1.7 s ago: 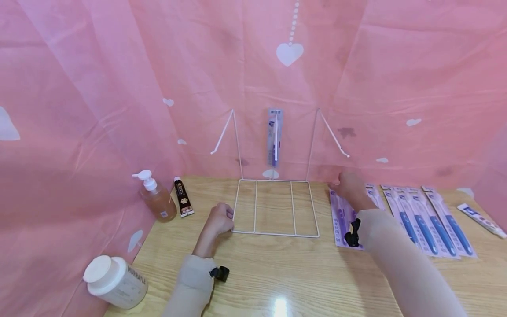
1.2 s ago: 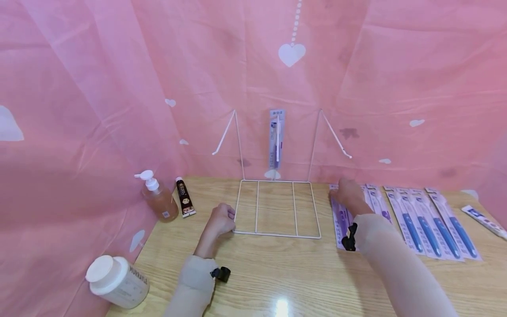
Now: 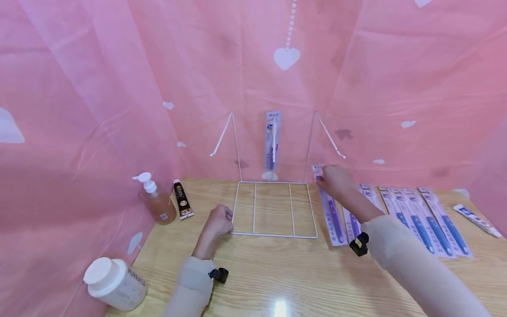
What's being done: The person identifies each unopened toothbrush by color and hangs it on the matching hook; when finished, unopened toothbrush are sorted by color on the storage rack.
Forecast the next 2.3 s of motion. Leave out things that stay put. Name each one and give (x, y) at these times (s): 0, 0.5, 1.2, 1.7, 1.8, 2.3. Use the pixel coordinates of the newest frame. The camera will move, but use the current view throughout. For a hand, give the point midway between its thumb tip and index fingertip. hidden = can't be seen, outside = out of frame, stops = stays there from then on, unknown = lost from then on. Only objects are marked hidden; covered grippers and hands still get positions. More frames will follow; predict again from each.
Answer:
purple toothbrush in packaging: (330, 207) (312, 196) (293, 200) (287, 199) (286, 198) (279, 173)
right hand: (333, 180) (318, 175) (301, 177) (292, 176) (291, 176) (287, 155)

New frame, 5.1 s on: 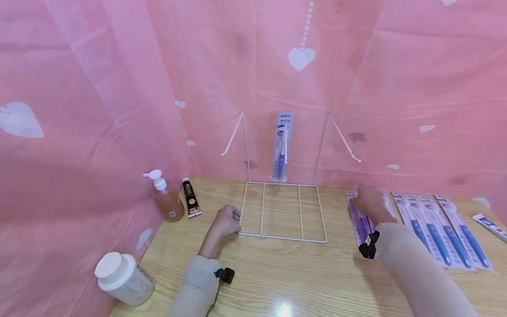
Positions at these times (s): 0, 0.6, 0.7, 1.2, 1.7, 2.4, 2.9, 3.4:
purple toothbrush in packaging: (359, 225) (360, 221) (360, 217) (343, 204) (323, 195) (306, 196) (302, 185) (291, 167)
right hand: (364, 200) (362, 193) (362, 190) (345, 182) (327, 178) (311, 182) (306, 168) (300, 150)

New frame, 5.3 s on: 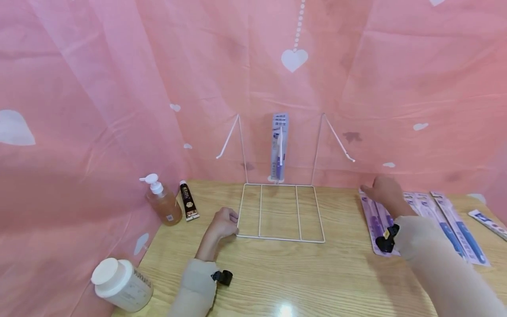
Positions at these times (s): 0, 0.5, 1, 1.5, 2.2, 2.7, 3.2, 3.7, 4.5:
purple toothbrush in packaging: (374, 225) (374, 225) (371, 223) (369, 219) (342, 210) (324, 207) (301, 201) (291, 189) (278, 158)
right hand: (376, 190) (374, 202) (373, 197) (370, 191) (343, 187) (325, 185) (304, 181) (298, 173) (291, 148)

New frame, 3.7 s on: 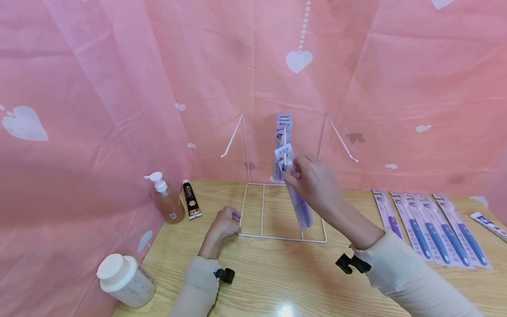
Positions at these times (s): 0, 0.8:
purple toothbrush in packaging: (295, 188) (282, 158)
right hand: (301, 173) (294, 148)

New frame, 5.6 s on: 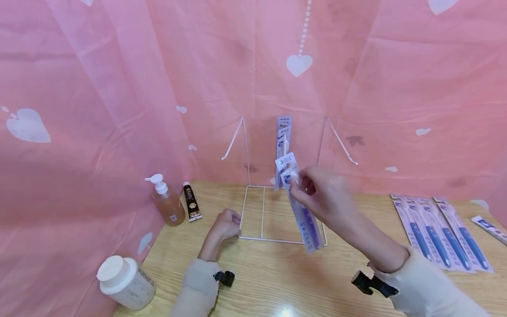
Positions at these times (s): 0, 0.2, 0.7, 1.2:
purple toothbrush in packaging: (300, 203) (298, 203) (290, 187) (282, 165)
right hand: (305, 184) (303, 183) (299, 171) (293, 154)

